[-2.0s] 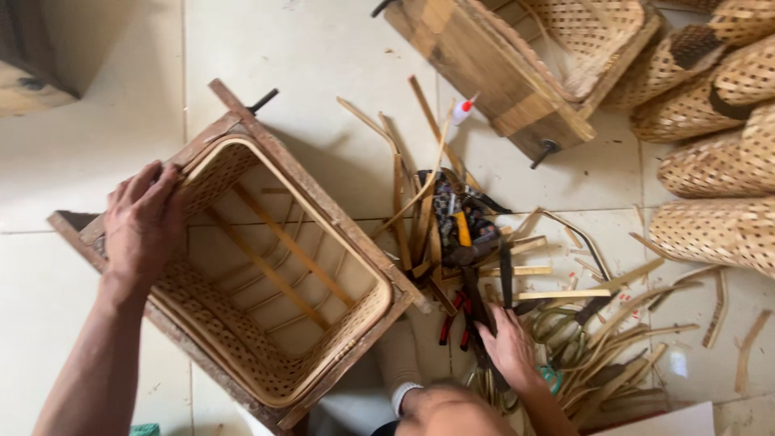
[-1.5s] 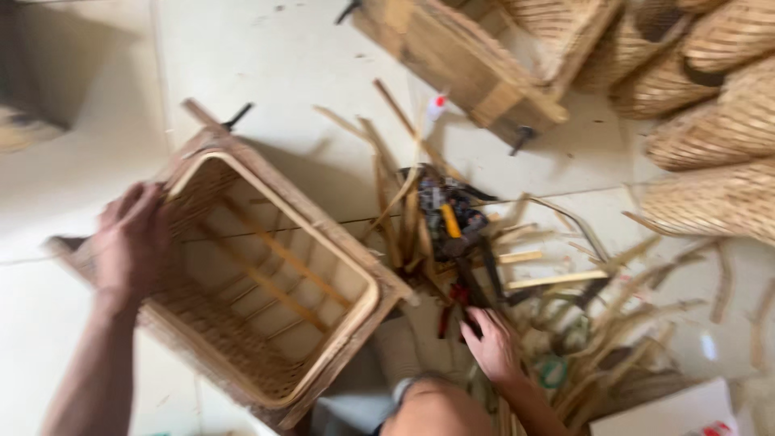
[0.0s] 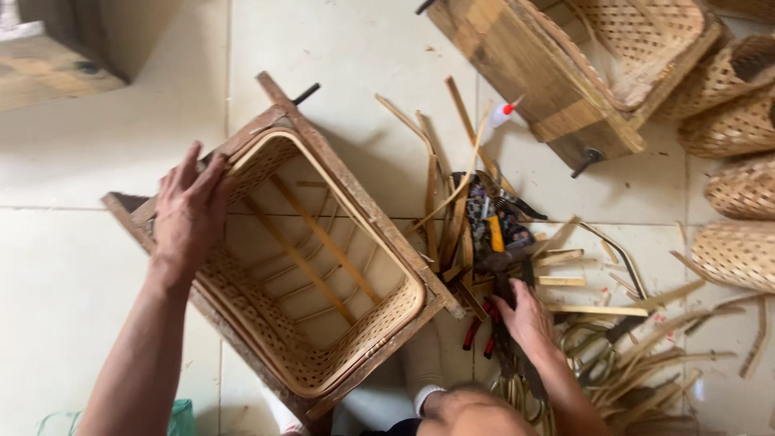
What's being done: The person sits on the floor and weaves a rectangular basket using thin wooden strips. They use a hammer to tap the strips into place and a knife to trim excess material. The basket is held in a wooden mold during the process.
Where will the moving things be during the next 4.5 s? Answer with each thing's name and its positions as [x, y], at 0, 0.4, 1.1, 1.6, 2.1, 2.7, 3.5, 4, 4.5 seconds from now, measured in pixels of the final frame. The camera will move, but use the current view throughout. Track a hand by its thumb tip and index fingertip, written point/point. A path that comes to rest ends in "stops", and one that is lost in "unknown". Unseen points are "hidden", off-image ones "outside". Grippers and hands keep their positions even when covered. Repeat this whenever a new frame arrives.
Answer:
long thin pale bamboo strip: [466, 179] [466, 179] [451, 170] [448, 148] [393, 189] stops
long curved bamboo strip: [436, 157] [436, 157] [436, 157] [436, 157] [432, 151] [461, 141] [353, 173] [379, 199] [379, 199]
left hand: [231, 177]/[222, 152] [222, 179]/[213, 153] [223, 184]/[215, 158] [226, 179]/[216, 153] [222, 185]/[214, 158] [229, 179]/[220, 151] [223, 175]/[217, 151] [225, 183]/[216, 158] [225, 192]/[215, 167]
right hand: [500, 299]/[514, 279] [494, 293]/[506, 280] [431, 195]/[423, 193] [446, 120]/[445, 104] [418, 140]/[428, 134] [443, 86]/[453, 66] [274, 56]/[258, 29] [306, 247]/[307, 238] [212, 310]/[206, 300]

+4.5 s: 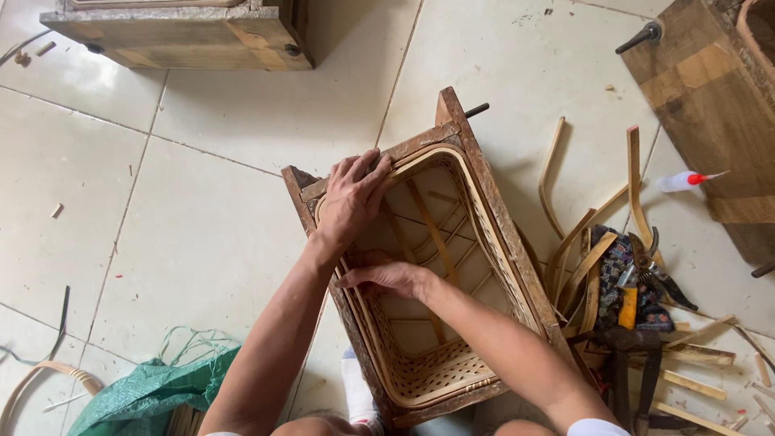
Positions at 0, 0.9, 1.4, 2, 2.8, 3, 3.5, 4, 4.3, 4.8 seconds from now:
wooden mold holding a woven basket: [418, 269] [419, 265] [423, 263] [417, 265] [414, 258] [415, 260] [421, 262] [434, 263] [416, 267] [389, 245]
long curved bamboo strip: [545, 239] [545, 239] [542, 229] [530, 269] [491, 254] [487, 258] [491, 260] [411, 186] stops
left hand: [387, 183]/[386, 158] [386, 177]/[388, 155] [384, 177]/[385, 154] [383, 176]/[385, 156] [383, 174]/[382, 148] [381, 174]/[386, 143] [372, 180]/[399, 157] [385, 193]/[364, 147] [336, 206]/[319, 195] [298, 257]/[276, 263]
right hand: [345, 284]/[335, 270] [549, 227]/[570, 232] [525, 205]/[517, 192] [493, 163]/[485, 138] [439, 179]/[434, 158] [424, 188]/[417, 170] [422, 197]/[417, 182] [488, 275]/[497, 254] [504, 390]/[501, 358] [604, 358]/[635, 346]

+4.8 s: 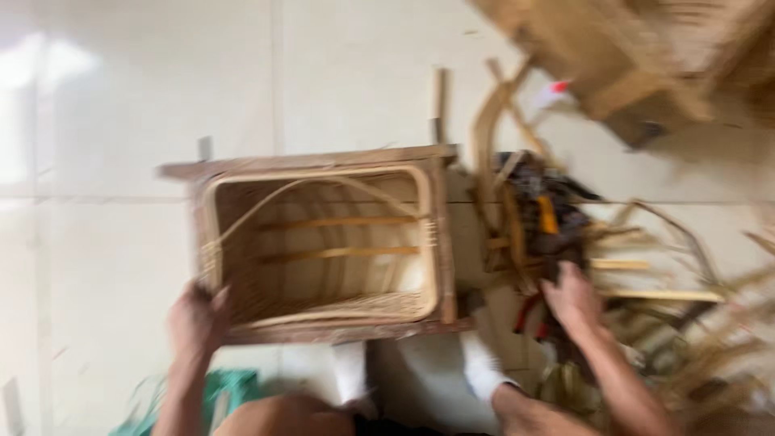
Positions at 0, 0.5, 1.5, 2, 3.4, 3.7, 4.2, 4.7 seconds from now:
wooden mold holding a woven basket: [321, 248] [344, 244] [346, 242] [307, 266] [275, 261] [306, 252] [296, 247] [311, 240]
dark ball-peen hammer: [569, 285] [547, 175] [244, 326] [216, 284] [461, 225] [529, 217] [487, 250] [542, 315]
long curved bamboo strip: [317, 179] [317, 179] [317, 179] [317, 179] [317, 179] [298, 183] [282, 171] [282, 171]
left hand: [230, 287]/[210, 300] [240, 301]/[215, 307] [242, 309]/[211, 301] [215, 278]/[185, 280] [265, 210]/[224, 169] [341, 175]/[311, 145] [372, 253]/[371, 233] [368, 337]/[348, 308]
right hand: [543, 281]/[564, 261] [541, 194]/[548, 205] [263, 282]/[253, 313] [220, 265]/[227, 259] [446, 213]/[442, 211] [519, 205]/[505, 200] [474, 244]/[468, 231] [526, 311]/[519, 295]

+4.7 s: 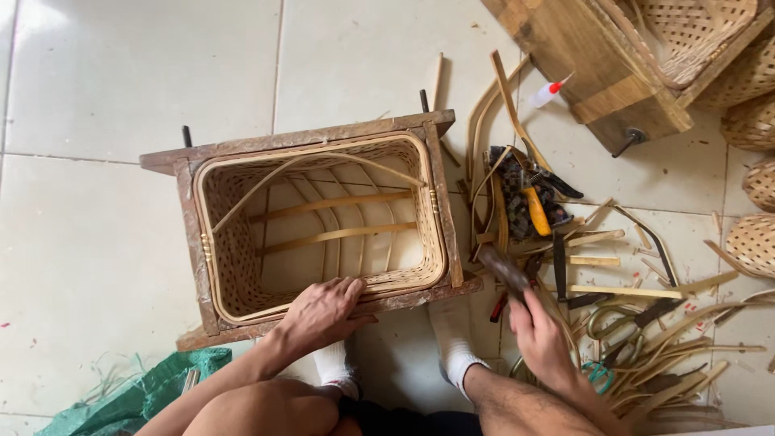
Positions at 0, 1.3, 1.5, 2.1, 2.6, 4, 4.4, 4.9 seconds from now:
wooden mold holding a woven basket: [321, 228] [308, 236] [308, 236] [308, 236] [324, 235] [303, 237] [304, 232] [335, 247]
dark ball-peen hammer: [533, 309] [489, 331] stops
knife with dark blade: [559, 269] [559, 269] [562, 278] [529, 209] [414, 133] [552, 269] [543, 291] [543, 291]
long curved bamboo strip: [317, 155] [311, 166] [318, 167] [291, 175] [302, 175] [325, 176] [294, 170] [294, 170]
long curved bamboo strip: hidden hidden hidden hidden [460, 42] [460, 42] [460, 42] [478, 59]
left hand: [371, 322]/[353, 295] [283, 189]/[286, 176] [298, 181]/[293, 170] [301, 180]/[269, 121] [288, 178]/[283, 162] [356, 156]/[323, 132] [279, 188]/[256, 137] [236, 298]/[199, 295]
right hand: [518, 305]/[511, 291] [532, 265]/[538, 260] [566, 256]/[573, 256] [512, 211]/[508, 197] [346, 133]/[362, 141] [543, 245]/[552, 230] [525, 144]/[526, 137] [477, 60]/[494, 42]

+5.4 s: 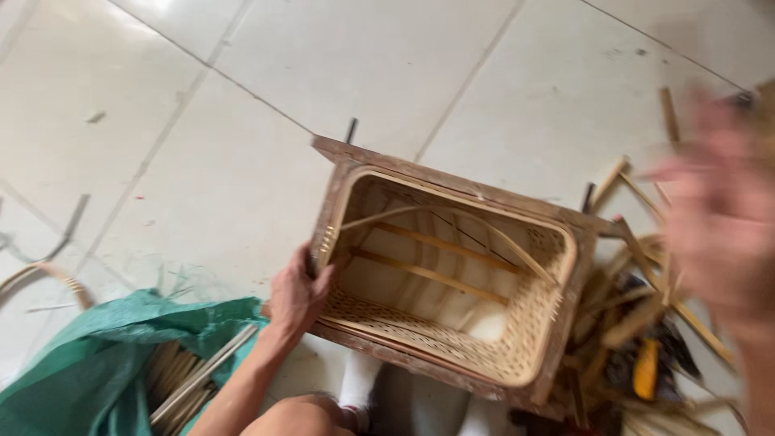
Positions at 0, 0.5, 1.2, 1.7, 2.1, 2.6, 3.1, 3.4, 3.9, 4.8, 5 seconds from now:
wooden mold holding a woven basket: [442, 279] [429, 260] [446, 275] [415, 272] [411, 283] [425, 276] [432, 260] [436, 261] [452, 270] [436, 267] [436, 267]
long curved bamboo strip: [690, 230] [431, 242] [435, 265] [430, 247] [454, 243] stops
long curved brownish bamboo strip: [694, 179] [694, 179] [694, 179] [694, 179] [692, 180] [709, 124] [429, 272] [427, 269] [417, 283] [477, 288] [477, 288]
left hand: [332, 261]/[312, 239] [322, 258]/[299, 228] [318, 273]/[320, 244] [323, 260]/[320, 235] [318, 271]/[273, 228] [322, 265]/[282, 226] [317, 276]/[288, 244] [318, 278]/[290, 246] [320, 281]/[319, 255] [409, 382]/[429, 319] [428, 371]/[446, 324]
right hand: [645, 161]/[644, 115] [370, 230]/[357, 203] [360, 263]/[349, 249] [372, 252]/[373, 238] [656, 139]/[675, 126] [706, 105]/[721, 82] [366, 252]/[351, 224] [362, 259]/[348, 235] [360, 284]/[348, 268] [656, 225]/[681, 213] [643, 223]/[659, 208]

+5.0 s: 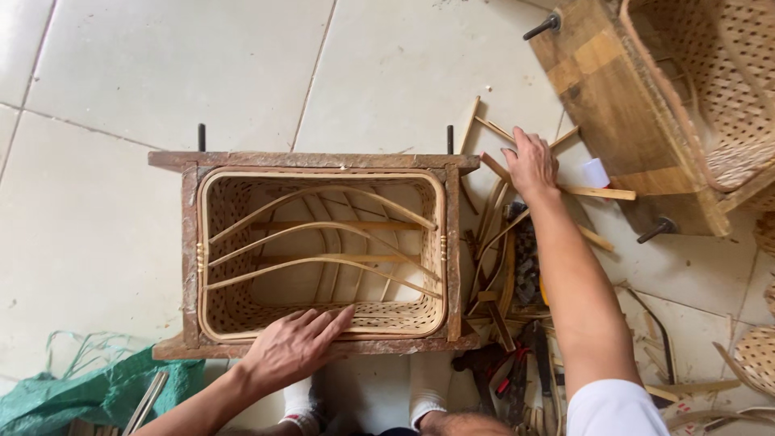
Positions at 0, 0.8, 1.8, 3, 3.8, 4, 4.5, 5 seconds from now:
wooden mold holding a woven basket: [321, 252] [325, 249] [339, 259] [339, 259] [338, 248] stops
short narrow bent bamboo strip: [527, 163] [445, 265] [421, 247] [423, 239] stops
short bent bamboo strip: [506, 137] [506, 137] [506, 137] [544, 88] [386, 239] [386, 240] [386, 250] [383, 248]
left hand: [343, 353]/[347, 302] [333, 349]/[350, 315] [356, 239]/[368, 213] [341, 244]/[335, 208] [336, 365]/[340, 318] [331, 244]/[338, 213] [340, 192]/[371, 159] [272, 236]/[286, 207]
right hand: [506, 152]/[515, 134] [447, 186]/[444, 156] [402, 207]/[405, 191] [539, 80]/[551, 61] [389, 223]/[386, 192] [379, 227]/[380, 197] [376, 215]/[373, 196] [554, 261]/[563, 242]

